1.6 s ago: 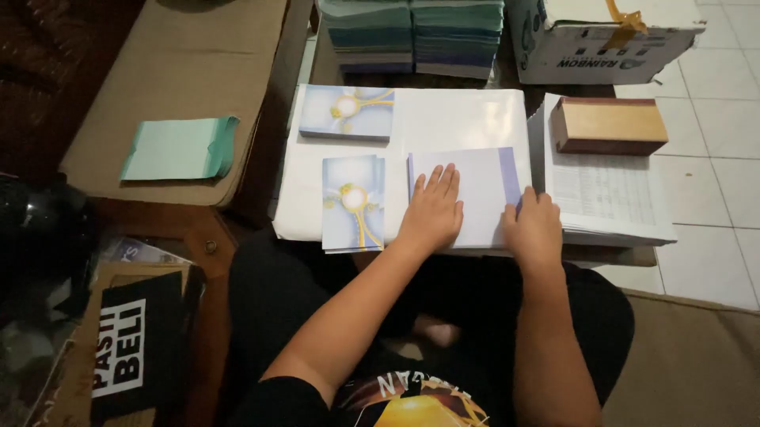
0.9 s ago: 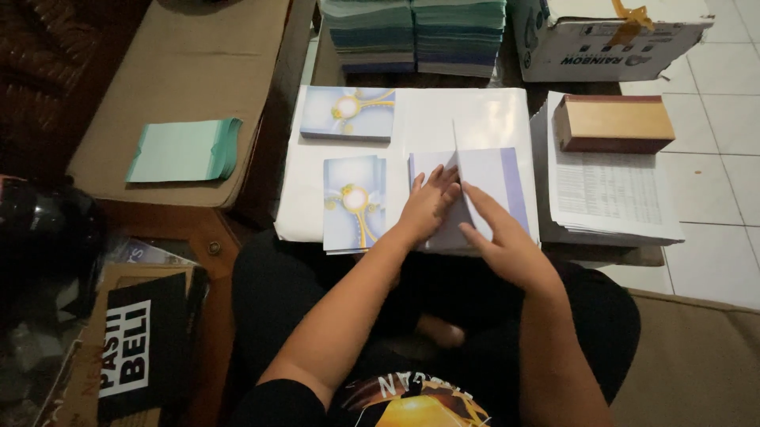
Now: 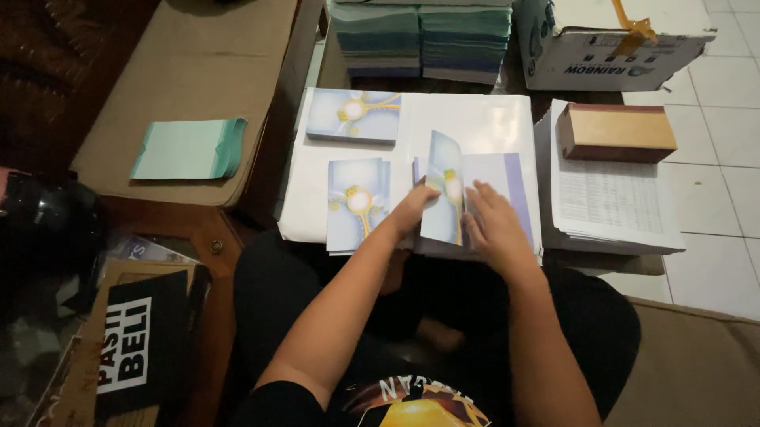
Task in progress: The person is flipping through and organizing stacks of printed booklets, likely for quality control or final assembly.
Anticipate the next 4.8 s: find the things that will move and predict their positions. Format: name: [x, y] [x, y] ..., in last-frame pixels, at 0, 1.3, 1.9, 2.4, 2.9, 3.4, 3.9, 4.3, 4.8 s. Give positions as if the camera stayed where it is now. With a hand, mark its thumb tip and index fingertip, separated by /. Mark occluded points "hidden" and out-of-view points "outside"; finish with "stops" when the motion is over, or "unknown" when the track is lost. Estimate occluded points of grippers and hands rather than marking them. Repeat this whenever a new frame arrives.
lavender printed booklet sheet: [443, 196] [431, 207] [430, 204] [433, 205] [433, 204] [433, 203] [435, 205] [432, 216] [360, 207]
left hand: [434, 195]/[442, 193] [446, 197]/[443, 171] [450, 192]/[443, 164] [448, 190]/[449, 163] [450, 186]/[460, 158] [454, 210]/[453, 181] [462, 195]/[461, 169] [440, 267]/[463, 225] [379, 239]/[400, 207]
right hand: [464, 216]/[465, 191] [462, 221]/[454, 189] [459, 200]/[451, 169] [466, 212]/[460, 178] [469, 236]/[462, 202] [464, 188]/[458, 161] [468, 213]/[466, 184] [470, 206]/[471, 183] [464, 211]/[465, 188]

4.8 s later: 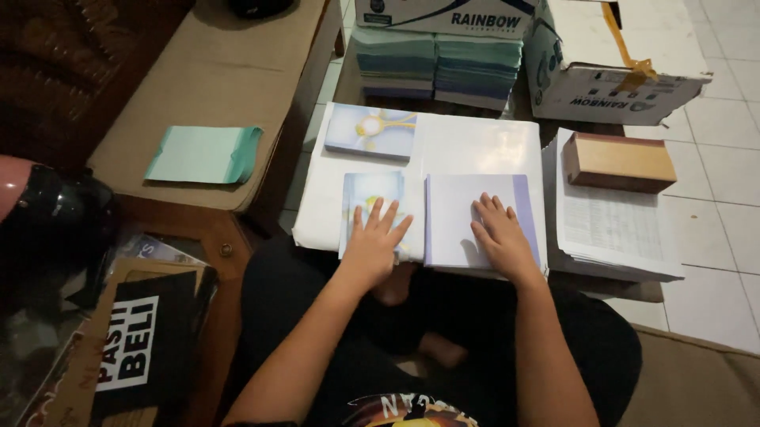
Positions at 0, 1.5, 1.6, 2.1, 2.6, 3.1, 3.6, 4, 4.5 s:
lavender printed booklet sheet: [475, 221] [485, 217] [485, 217] [472, 214] [478, 211] [453, 212] [441, 217] stops
left hand: [389, 248]/[410, 218] [478, 230]/[473, 200] [477, 229]/[472, 200] [467, 208]/[472, 206] [466, 214]/[480, 209] [462, 194]/[442, 187] [455, 213]/[459, 184] [459, 216]/[452, 189] [468, 203]/[461, 175]
right hand: [472, 226]/[473, 204] [524, 224]/[539, 213] [522, 225]/[537, 212] [498, 236]/[484, 214] [502, 232]/[491, 212] [468, 232]/[469, 205] [478, 241]/[466, 209] [473, 226]/[460, 197] [474, 245]/[467, 212]

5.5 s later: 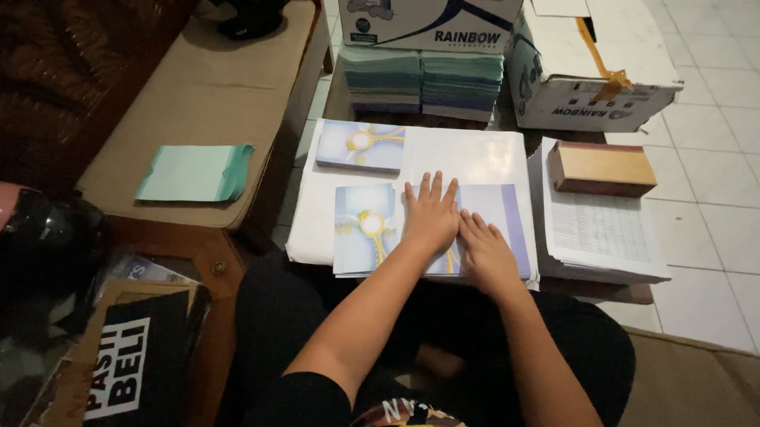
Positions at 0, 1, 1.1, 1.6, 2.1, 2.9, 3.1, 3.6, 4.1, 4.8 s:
lavender printed booklet sheet: [432, 229] [434, 229] [434, 229] [435, 233] [399, 232] [364, 225] stops
lavender printed booklet sheet: [489, 208] [489, 208] [489, 208] [489, 208] [489, 208] [489, 208] [489, 208] [488, 230] [494, 217] [474, 217]
left hand: [454, 204]/[455, 182] [459, 196]/[460, 180] [459, 197]/[459, 180] [468, 300]/[473, 243] [414, 263]/[438, 233] [452, 254]/[461, 225] [471, 246]/[474, 218] [471, 244]/[465, 214] [465, 224]/[469, 219] [473, 230]/[462, 231]
right hand: [468, 251]/[458, 218] [467, 245]/[460, 215] [467, 248]/[460, 219] [480, 238]/[482, 210] [478, 238]/[477, 214] [472, 240]/[474, 215] [485, 240]/[481, 220] [502, 241]/[524, 228] [489, 255]/[486, 224] [517, 254]/[526, 220]

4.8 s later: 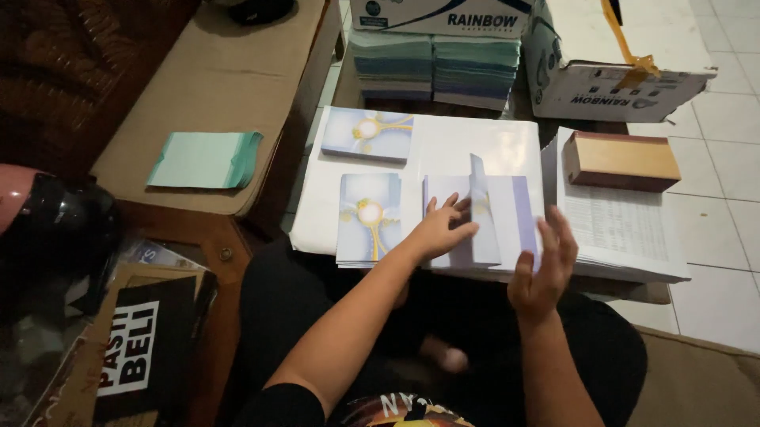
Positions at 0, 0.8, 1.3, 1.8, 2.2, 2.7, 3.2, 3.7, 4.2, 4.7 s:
lavender printed booklet sheet: [477, 216] [444, 220] stops
left hand: [482, 225]/[472, 225] [438, 207]/[416, 170] [471, 203]/[472, 179] [465, 205]/[470, 181] [464, 206]/[469, 182] [467, 204]/[470, 181] [467, 207]/[472, 183] [466, 207]/[469, 182] [465, 201]/[468, 183] [460, 203]/[468, 182]
right hand: [527, 252]/[538, 217] [466, 249]/[465, 224] [480, 254]/[468, 225] [475, 236]/[474, 209] [521, 234]/[542, 225] [530, 233]/[540, 226] [531, 240]/[541, 235] [473, 266]/[461, 234] [467, 236]/[465, 206] [471, 226]/[468, 197]

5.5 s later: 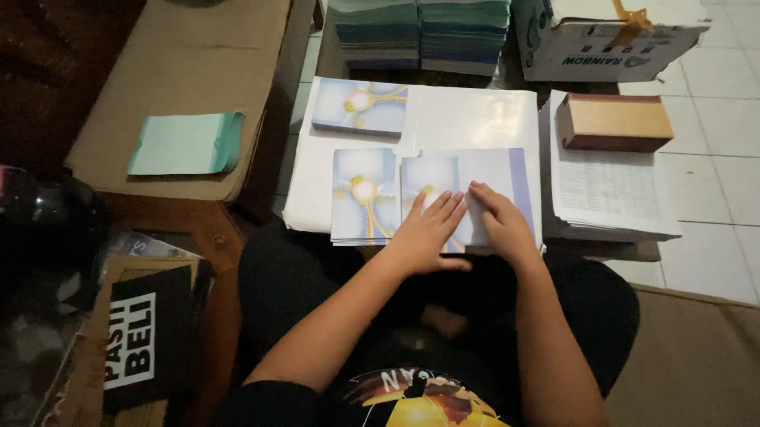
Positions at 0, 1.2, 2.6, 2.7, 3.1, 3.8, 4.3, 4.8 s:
lavender printed booklet sheet: [431, 203] [363, 194] stops
lavender printed booklet sheet: [483, 173] [483, 173] [449, 191] [446, 193] [438, 195] stops
left hand: [465, 270]/[465, 206] [470, 206]/[474, 178] [436, 177]/[420, 146] [453, 193]/[449, 159] [455, 202]/[452, 172] [460, 168]/[466, 150] stops
right hand: [490, 216]/[470, 189] [482, 215]/[474, 189] [472, 223]/[462, 198] [471, 222]/[463, 196] [462, 201]/[457, 172] [473, 243]/[467, 204] [469, 203]/[465, 171] [473, 219]/[468, 184]

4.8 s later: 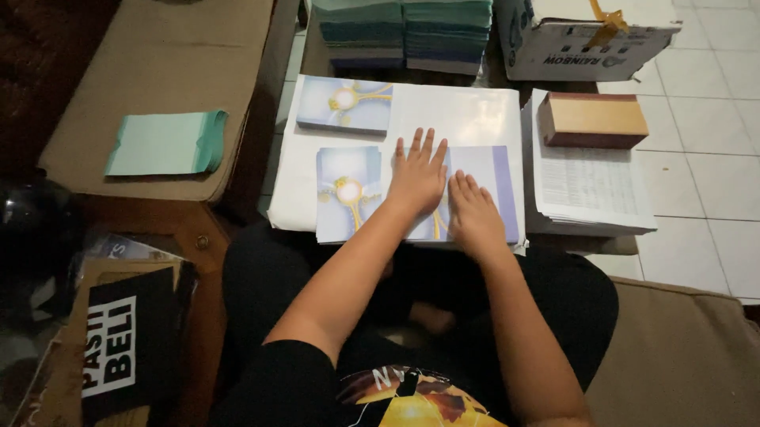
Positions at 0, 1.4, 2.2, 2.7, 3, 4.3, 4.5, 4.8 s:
lavender printed booklet sheet: [422, 192] [347, 189] stops
lavender printed booklet sheet: [480, 168] [480, 168] [463, 188] [447, 184] [449, 184] [430, 182] [421, 190] [421, 193]
left hand: [443, 168]/[445, 143] [443, 206]/[443, 174] [455, 199]/[449, 173] [441, 178]/[455, 168] [436, 181]/[438, 172] [424, 156]/[415, 157] [429, 167]/[424, 127] [441, 179]/[451, 152]
right hand: [457, 213]/[452, 179] [462, 193]/[460, 170] [503, 192]/[514, 181] [467, 202]/[453, 185] [474, 197]/[472, 172] [444, 204]/[447, 177] [450, 210]/[445, 182] [458, 218]/[446, 185]

